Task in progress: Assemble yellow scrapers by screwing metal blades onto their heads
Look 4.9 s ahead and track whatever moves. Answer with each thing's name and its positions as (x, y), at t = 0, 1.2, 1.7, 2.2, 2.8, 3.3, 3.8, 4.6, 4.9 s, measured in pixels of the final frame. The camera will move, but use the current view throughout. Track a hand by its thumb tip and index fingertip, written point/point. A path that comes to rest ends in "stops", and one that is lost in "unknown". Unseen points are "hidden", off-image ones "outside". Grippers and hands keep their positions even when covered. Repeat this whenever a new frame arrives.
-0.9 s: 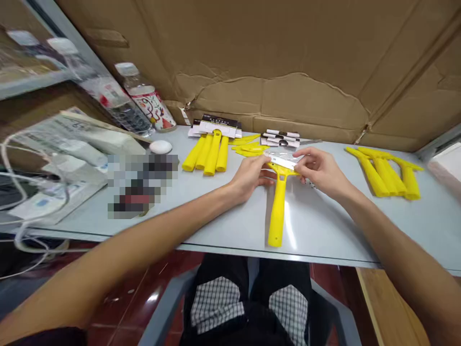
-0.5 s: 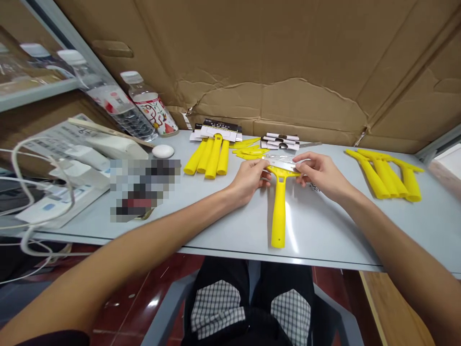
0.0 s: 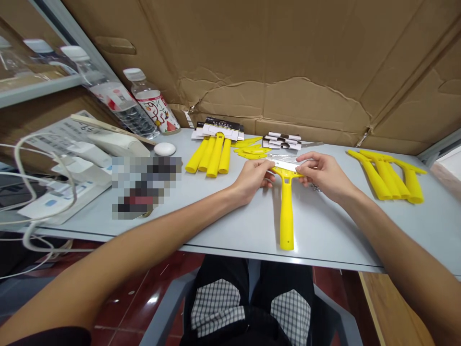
left hand: (275, 163)/(278, 168) (276, 166)/(278, 167) (275, 165)/(273, 158) (275, 166)/(275, 166) (269, 156)/(269, 152) (254, 158)/(260, 155) (252, 149)/(260, 142) (258, 148)/(263, 142) (261, 143)/(259, 135)

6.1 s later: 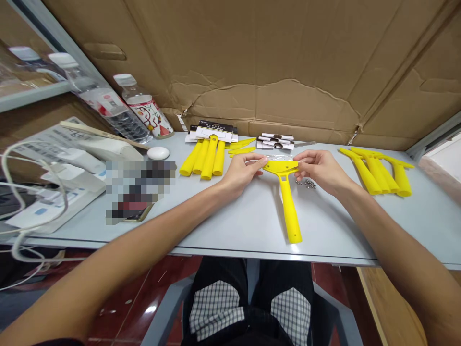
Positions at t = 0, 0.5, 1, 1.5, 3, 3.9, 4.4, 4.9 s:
yellow scraper handle: (288, 203) (289, 204) (291, 204) (280, 202) (275, 204) (285, 212) stops
metal scraper blade: hidden hidden hidden (283, 160) (280, 166) hidden hidden (287, 169)
yellow blade clamp plate: (281, 166) (282, 167) (283, 168) (281, 166) (279, 172) (281, 174) (280, 174) (286, 174)
left hand: (271, 158)/(268, 160) (271, 164)/(263, 159) (272, 160)/(273, 167) (270, 160)/(268, 164) (269, 168)/(269, 174) (283, 168)/(277, 179) stops
right hand: (292, 168)/(294, 162) (289, 163)/(291, 162) (289, 164)/(295, 160) (288, 166)/(292, 158) (303, 171)/(300, 175) (285, 167)/(278, 169) (290, 173)/(276, 174) (297, 165)/(297, 171)

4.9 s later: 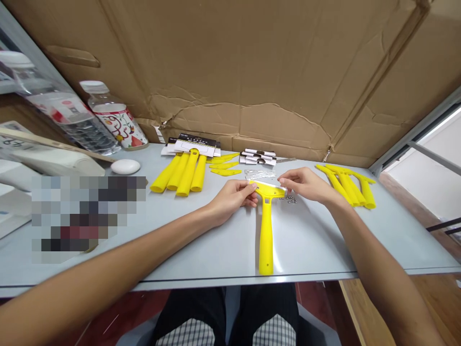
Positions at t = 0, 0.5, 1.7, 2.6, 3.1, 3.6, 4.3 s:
yellow scraper handle: (267, 229) (264, 230) (247, 224) (250, 195) (250, 196) (231, 213) (231, 214)
metal scraper blade: (269, 185) (264, 183) (263, 182) hidden hidden (263, 169) (266, 175)
yellow blade clamp plate: (269, 190) (265, 189) (262, 187) (263, 179) (260, 183) (260, 174) (263, 181)
left hand: (262, 184)/(259, 194) (256, 183)/(259, 193) (263, 182)/(259, 187) (258, 194)/(260, 177) (256, 199)/(258, 181) (261, 192)/(251, 193) (257, 195)/(247, 200)
right hand: (279, 181)/(279, 187) (273, 195)/(275, 195) (269, 196)/(265, 195) (265, 189)/(265, 189) (262, 192)/(264, 193) (286, 161)/(286, 170) (290, 175)/(288, 179)

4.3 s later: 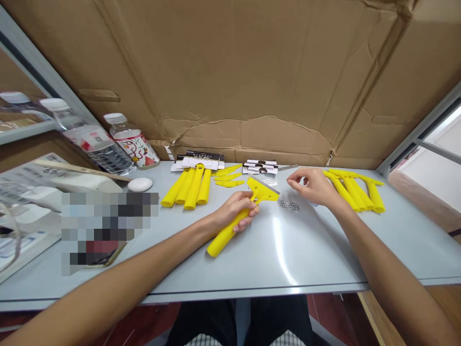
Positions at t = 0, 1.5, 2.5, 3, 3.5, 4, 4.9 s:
yellow blade clamp plate: (263, 191) (262, 192) (263, 193) (259, 192) (259, 192) (261, 193) (251, 185)
small screw: hidden hidden (281, 193) (271, 196) (270, 198) (271, 197) (260, 189)
small screwdriver: (310, 201) (310, 201) (310, 201) (310, 201) (310, 201) (310, 201) (285, 188)
right hand: (291, 183)/(289, 187) (301, 204)/(293, 203) (287, 192)/(283, 194) (274, 198)/(272, 198) (274, 198)/(270, 194) (293, 176)/(295, 177) (283, 192)/(280, 193)

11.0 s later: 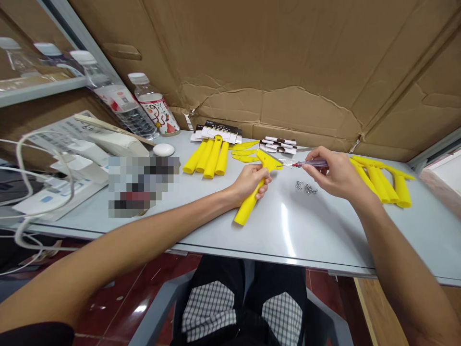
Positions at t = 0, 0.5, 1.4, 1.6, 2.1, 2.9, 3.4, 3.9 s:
right hand: (304, 166)/(308, 166) (303, 165)/(309, 165) (305, 162)/(310, 168) (304, 169)/(306, 164) (304, 167)/(311, 165) (304, 162)/(313, 170) (302, 167)/(309, 169) (300, 168)/(309, 177)

